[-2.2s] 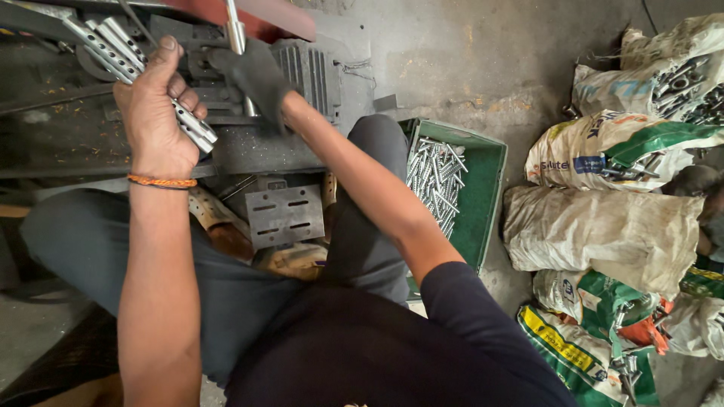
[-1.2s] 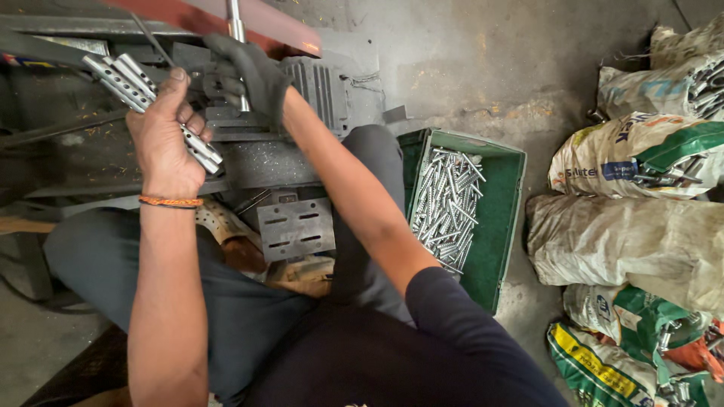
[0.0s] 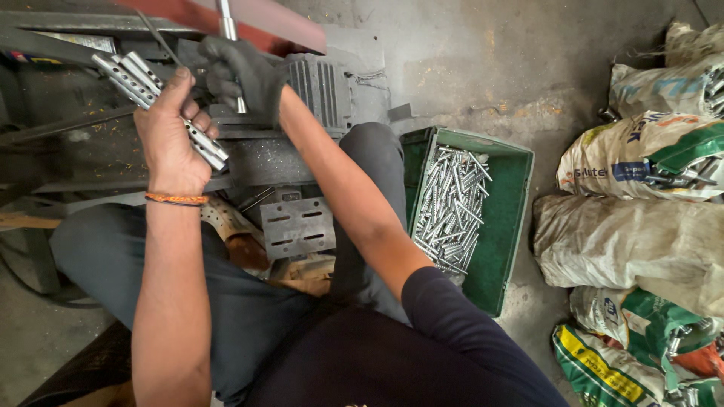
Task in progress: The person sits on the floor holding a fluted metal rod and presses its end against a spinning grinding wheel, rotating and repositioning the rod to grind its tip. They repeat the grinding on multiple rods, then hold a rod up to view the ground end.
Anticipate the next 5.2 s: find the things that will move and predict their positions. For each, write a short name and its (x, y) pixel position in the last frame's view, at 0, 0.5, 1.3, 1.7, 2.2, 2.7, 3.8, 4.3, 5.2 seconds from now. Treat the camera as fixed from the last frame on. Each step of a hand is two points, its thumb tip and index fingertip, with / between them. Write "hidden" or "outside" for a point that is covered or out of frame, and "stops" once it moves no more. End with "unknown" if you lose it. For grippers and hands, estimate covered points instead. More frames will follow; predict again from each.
bundle of perforated metal tubes: (158, 107) (169, 83) (190, 91) (200, 94) (200, 92) (204, 87) (234, 137) stops
long steel rod tool with handle: (228, 29) (366, 58) (436, 162) (304, 177) (303, 165) (263, 85) (257, 96) stops
left hand: (184, 73)/(186, 87) (162, 45)/(179, 58) unknown
right hand: (202, 40)/(212, 60) (345, 50)/(331, 79) (423, 199)/(403, 204) (327, 218)/(325, 218) (316, 202)/(321, 201) (242, 104)/(245, 113) (236, 108)/(237, 116) (237, 109)/(240, 121) (238, 111)/(240, 122)

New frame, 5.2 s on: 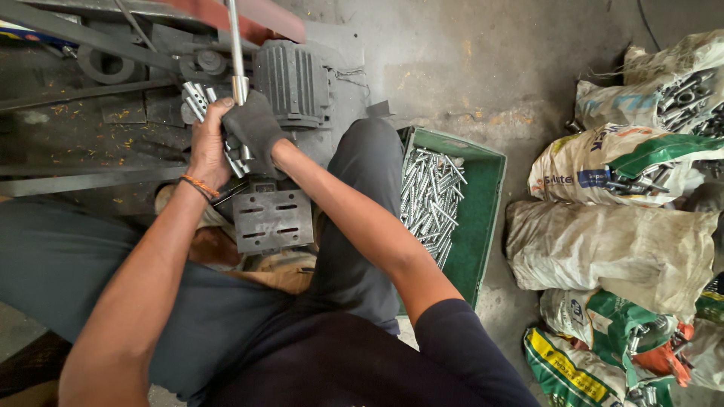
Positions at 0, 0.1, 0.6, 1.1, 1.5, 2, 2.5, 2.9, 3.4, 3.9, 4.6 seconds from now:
bundle of perforated metal tubes: (213, 124) (213, 123) (211, 120) (209, 106) (201, 93) (194, 86) (192, 75) (187, 74) (182, 76) stops
long steel rod tool with handle: (240, 85) (239, 84) (237, 78) (238, 66) (232, 51) (229, 47) (229, 37) (229, 31) (227, 27) stops
left hand: (226, 100)/(236, 104) (226, 100)/(236, 103) (224, 94)/(233, 96) (225, 81)/(233, 86) (218, 66)/(227, 71) (212, 59)/(219, 63) (211, 44)/(213, 50) (208, 42)/(204, 55) (212, 49)/(202, 62) (215, 55)/(203, 59) (213, 56)/(200, 60)
right hand: (215, 99)/(216, 111) (214, 98)/(217, 110) (213, 89)/(216, 104) (211, 78)/(214, 95) (203, 65)/(206, 80) (200, 60)/(201, 71) (201, 52)/(208, 70) (197, 30)/(209, 63) (197, 26)/(200, 60) (198, 30)/(195, 55) (193, 28)/(191, 53)

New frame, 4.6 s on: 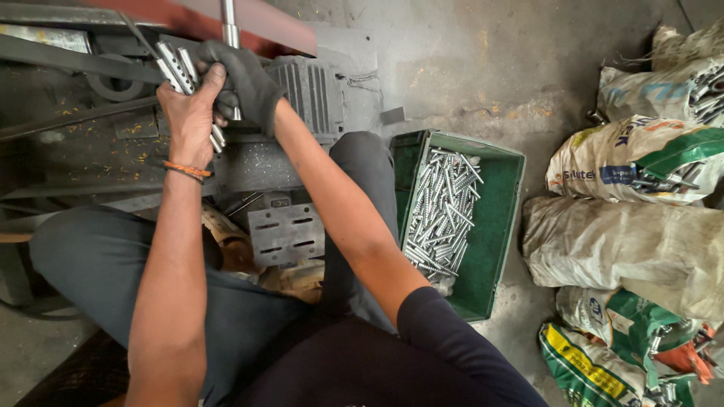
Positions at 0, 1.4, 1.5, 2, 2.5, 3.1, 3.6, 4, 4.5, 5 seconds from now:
bundle of perforated metal tubes: (189, 90) (207, 159) (211, 160) (160, 93) (131, 97) (78, 105) (200, 98) (217, 141) (206, 148) (189, 118)
long steel rod tool with handle: (231, 36) (235, 96) (235, 94) (248, 99) (280, 78) (251, 108) (264, 120) (257, 102) (236, 98) (222, 62)
left hand: (220, 68)/(207, 72) (222, 131)/(222, 137) (228, 131)/(227, 138) (125, 90)/(104, 91) outside (38, 13)/(27, 33) (236, 81)/(234, 87) (235, 115)/(236, 123) (211, 117)/(226, 127) (200, 87)/(211, 107)
right hand: (199, 42)/(198, 68) (206, 113)/(220, 138) (214, 115)/(220, 133) (235, 131)/(233, 116) (295, 133)/(305, 120) (281, 158)/(278, 150) (259, 155)/(269, 152) (235, 125)/(240, 136) (215, 120)/(229, 139) (195, 80)/(198, 103)

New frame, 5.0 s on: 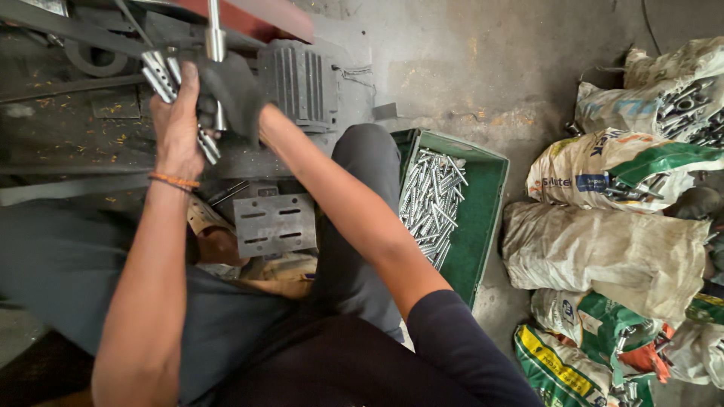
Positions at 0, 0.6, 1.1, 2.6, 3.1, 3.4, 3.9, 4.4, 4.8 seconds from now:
bundle of perforated metal tubes: (176, 99) (172, 71) (169, 62) (185, 56) (198, 53) (213, 54) (240, 56) (196, 87) (209, 113)
long steel rod tool with handle: (215, 43) (212, 16) (212, 7) (456, 195) (402, 169) (299, 165) (278, 108) (249, 75) (239, 84)
left hand: (190, 67)/(200, 90) (186, 27)/(186, 74) (188, 21)/(187, 56) (126, 8)/(159, 25) outside/(171, 10) unknown
right hand: (186, 60)/(187, 83) (177, 13)/(175, 33) (176, 3)/(176, 29) (465, 171)/(466, 190) (397, 212)/(379, 214) (319, 211)/(315, 212) (266, 139)/(266, 143) (218, 86)/(220, 105) (214, 95)/(214, 107)

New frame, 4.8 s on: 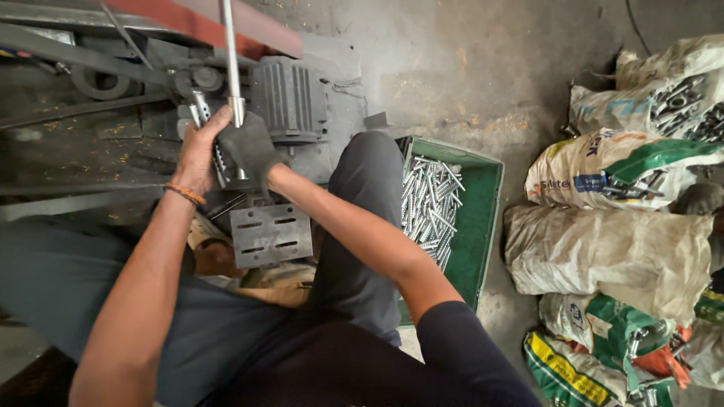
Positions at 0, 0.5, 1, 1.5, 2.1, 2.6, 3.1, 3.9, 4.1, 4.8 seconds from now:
bundle of perforated metal tubes: (207, 130) (195, 126) (195, 127) (190, 125) (186, 112) (187, 96) (189, 77) (186, 75) (184, 77) (174, 75)
long steel rod tool with handle: (235, 102) (231, 104) (231, 104) (226, 100) (224, 88) (225, 72) (229, 52) (231, 42) (228, 42) (220, 40)
left hand: (226, 111)/(235, 114) (226, 117)/(225, 116) (222, 116)/(224, 114) (216, 113)/(220, 117) (212, 98)/(215, 101) (210, 80)/(212, 82) (212, 54)/(214, 62) (199, 44)/(199, 80) (200, 46)/(195, 86) (188, 45)/(189, 75)
right hand: (212, 112)/(212, 124) (212, 120)/(211, 129) (209, 118)/(208, 130) (205, 115)/(204, 129) (199, 102)/(197, 115) (198, 85)/(197, 97) (197, 59)/(199, 74) (191, 51)/(185, 67) (195, 41)/(190, 68) (193, 37)/(196, 65)

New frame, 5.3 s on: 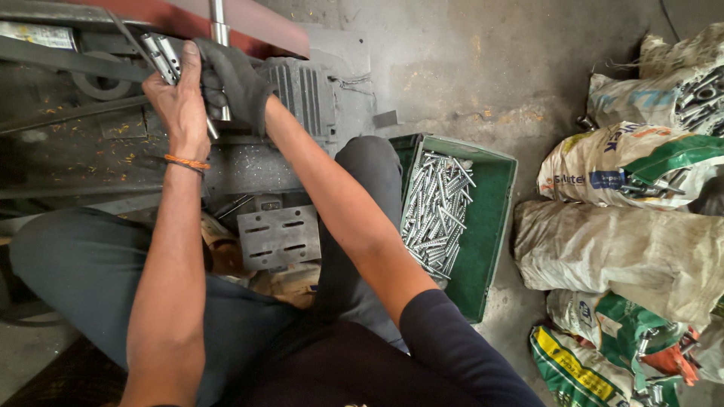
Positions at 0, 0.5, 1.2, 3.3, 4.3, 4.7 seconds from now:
bundle of perforated metal tubes: (173, 74) (170, 74) (155, 93) (58, 99) (169, 139) (155, 138)
long steel rod tool with handle: (219, 35) (216, 33) (199, 48) (229, 116) (248, 96) (231, 93)
left hand: (185, 40)/(185, 71) (182, 40)/(181, 68) (167, 60)/(175, 94) outside (160, 92)/(180, 119) (136, 89)/(163, 117)
right hand: (190, 37)/(189, 68) (183, 38)/(184, 65) (166, 56)/(164, 86) (259, 158)/(268, 154) (223, 121)/(237, 136) (201, 112)/(211, 131)

